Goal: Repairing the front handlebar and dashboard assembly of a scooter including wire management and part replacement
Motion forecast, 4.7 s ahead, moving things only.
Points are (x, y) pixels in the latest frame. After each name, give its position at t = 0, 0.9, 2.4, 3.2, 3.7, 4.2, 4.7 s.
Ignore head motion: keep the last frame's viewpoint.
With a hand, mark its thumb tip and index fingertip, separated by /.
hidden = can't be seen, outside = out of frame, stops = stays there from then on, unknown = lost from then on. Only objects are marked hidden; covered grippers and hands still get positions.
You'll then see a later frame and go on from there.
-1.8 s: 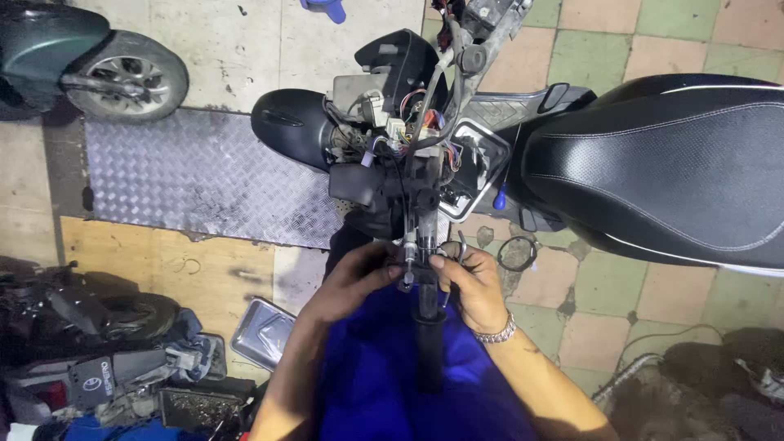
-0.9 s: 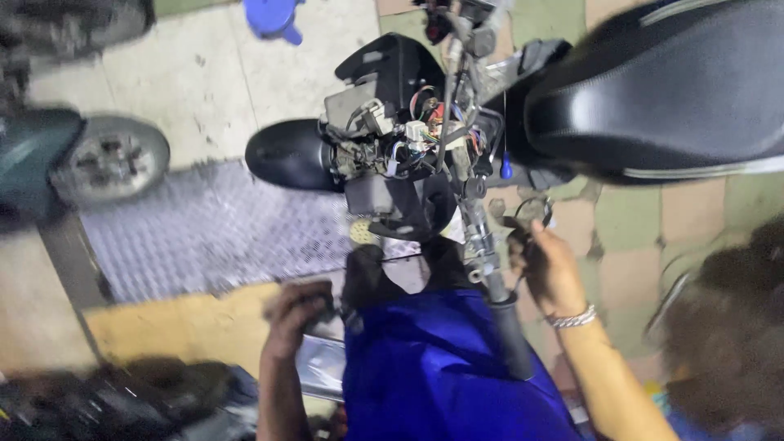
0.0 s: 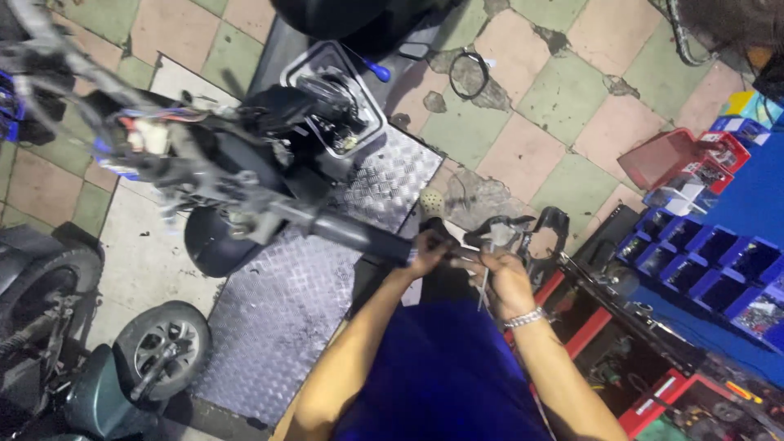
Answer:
metal hex key: (484, 279) (467, 282) hidden outside outside hidden hidden
small black clamp piece: (443, 249) (428, 272) (18, 396) outside outside hidden hidden
left hand: (451, 242)/(445, 240) (455, 269)/(445, 265) (21, 384)/(29, 375) outside outside outside outside
right hand: (476, 244)/(472, 253) (446, 247)/(437, 260) outside outside outside outside outside

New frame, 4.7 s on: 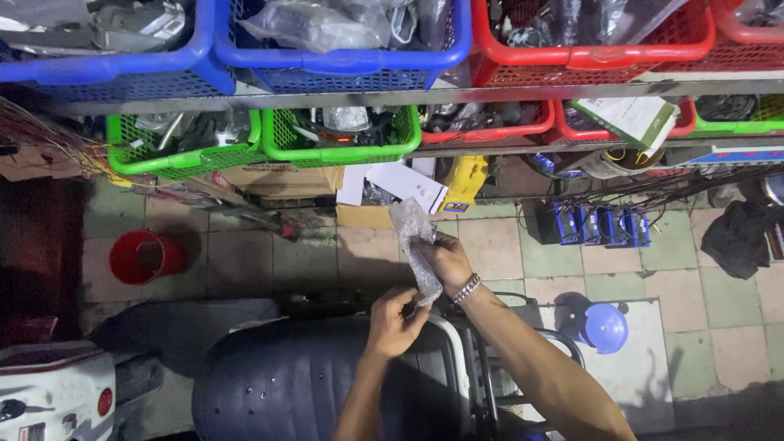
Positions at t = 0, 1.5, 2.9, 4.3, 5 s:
bubble-wrapped part: (416, 247) hidden (454, 287) (460, 295) (465, 282)
part in clear plastic bag: hidden hidden (366, 131) (357, 162) (449, 325)
left hand: (429, 306)/(420, 303) (315, 98)/(320, 108) (452, 335)/(439, 324) (375, 168)/(366, 188) (345, 151)/(346, 184)
right hand: (412, 241)/(414, 246) (458, 283)/(460, 291) (437, 291)/(437, 294) (449, 296)/(450, 298) (458, 309)/(457, 303)

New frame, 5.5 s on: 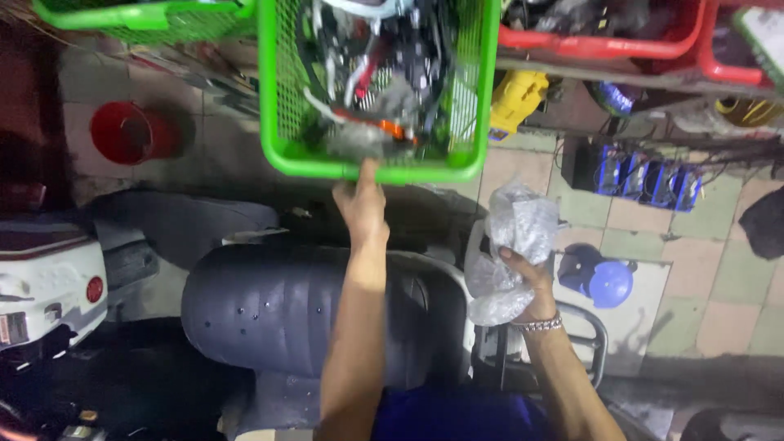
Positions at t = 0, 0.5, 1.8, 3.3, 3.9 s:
green plastic parts basket: (377, 80) (379, 96) (390, 314) (403, 371) (403, 371)
bubble-wrapped part: (522, 227) (537, 101) (518, 318) (559, 367) (640, 377)
part in clear plastic bag: (492, 284) (498, 181) (508, 398) (536, 439) outside
silver brake lever: hidden hidden hidden (343, 366) outside
left hand: (373, 166)/(372, 170) (377, 188)/(370, 200) (356, 431)/(348, 424) (343, 440)/(333, 423) outside
right hand: (494, 252)/(508, 225) (498, 141)/(517, 122) (501, 373)/(495, 362) (529, 397)/(544, 368) (611, 401)/(603, 382)

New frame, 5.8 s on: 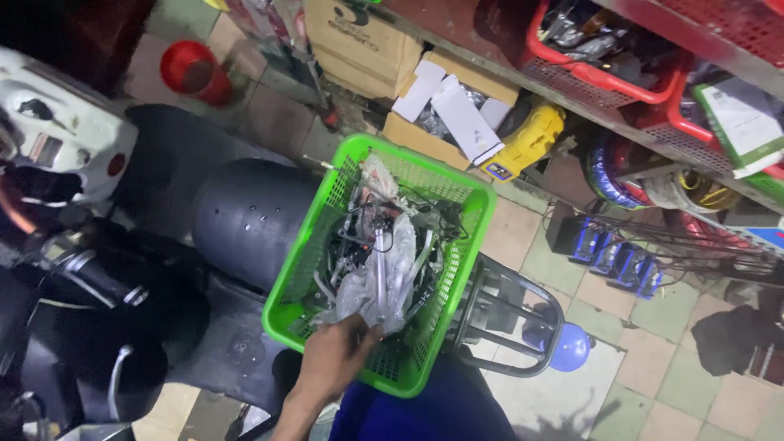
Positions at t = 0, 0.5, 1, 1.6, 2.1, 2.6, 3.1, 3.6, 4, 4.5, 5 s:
green plastic parts basket: (380, 263) (381, 265) (393, 224) (433, 26) outside hidden hidden hidden hidden hidden hidden
metal hex key: hidden (471, 308) (480, 247) (561, 104) (601, 307) outside outside outside outside outside outside

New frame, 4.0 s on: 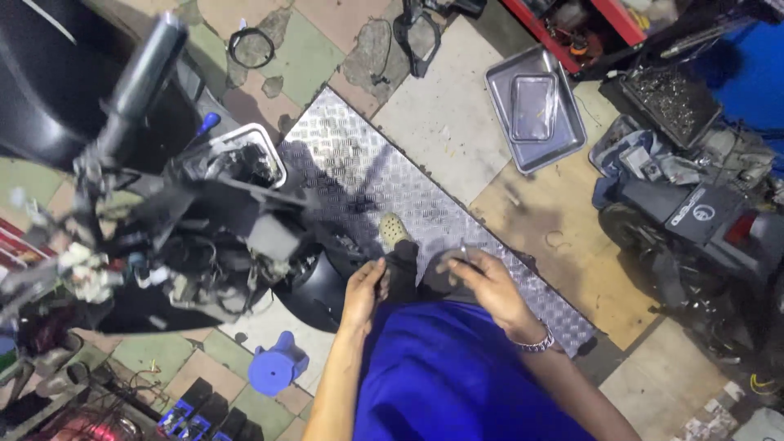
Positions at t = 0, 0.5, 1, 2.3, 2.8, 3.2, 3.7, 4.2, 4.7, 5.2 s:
metal hex key: (464, 255) (441, 145) (430, 89) (381, 77) (366, 90) (370, 100) hidden hidden hidden hidden
brake lever bracket with wire: (379, 80) (379, 80) (379, 80) (368, 96) (353, 110) (354, 117) (358, 117) (360, 117) (357, 102) (408, 50)
left hand: (384, 263)/(386, 275) (392, 126)/(394, 137) (384, 100)/(376, 109) (361, 78)/(360, 85) (344, 98)/(344, 103) (346, 105)/(348, 112) (350, 100)/(351, 110) (351, 107)/(350, 110) (350, 96)/(348, 101) (401, 37)/(398, 35)
right hand: (443, 263)/(437, 260) (431, 118)/(435, 131) (423, 88)/(417, 103) (358, 69)/(365, 82) (345, 81)/(351, 95) (353, 95)/(351, 106) (358, 106)/(356, 110) (356, 111)/(365, 113) (353, 89)/(356, 91) outside

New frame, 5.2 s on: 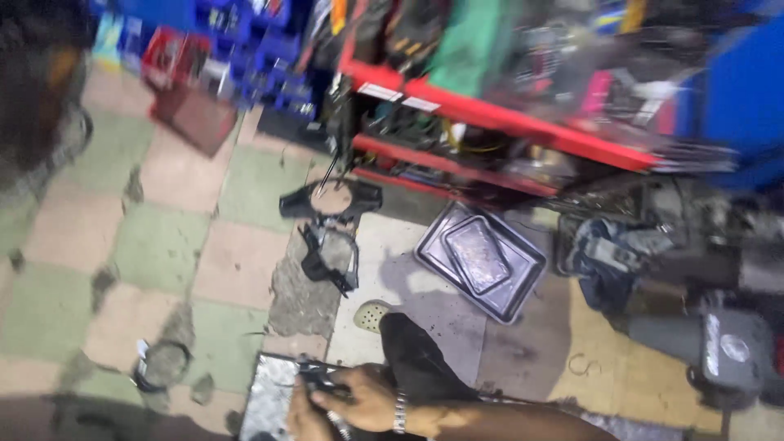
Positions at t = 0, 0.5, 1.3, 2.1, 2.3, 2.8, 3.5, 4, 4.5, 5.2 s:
red and yellow scissors: hidden hidden hidden outside outside (623, 274) (487, 301) (620, 199) outside hidden
metal hex key: hidden hidden (531, 397) (482, 247) (502, 227) (417, 231) (328, 339) (377, 289) (464, 206) hidden
brake lever bracket with wire: (318, 380) (516, 431) outside (509, 277) (527, 263) (467, 262) (369, 375) (405, 325) (484, 244) (488, 252)
left hand: (303, 390)/(298, 380) (500, 422)/(517, 439) outside (508, 264)/(503, 275) (526, 250)/(519, 266) (455, 263)/(459, 275) (367, 359)/(386, 374) (382, 310)/(405, 335) (471, 226)/(475, 259) (485, 236)/(493, 256)
right hand: (313, 398)/(316, 389) (532, 371)/(494, 354) (581, 376)/(599, 400) outside outside (584, 266)/(587, 281) (473, 330)/(478, 313) (604, 205)/(602, 180) outside outside

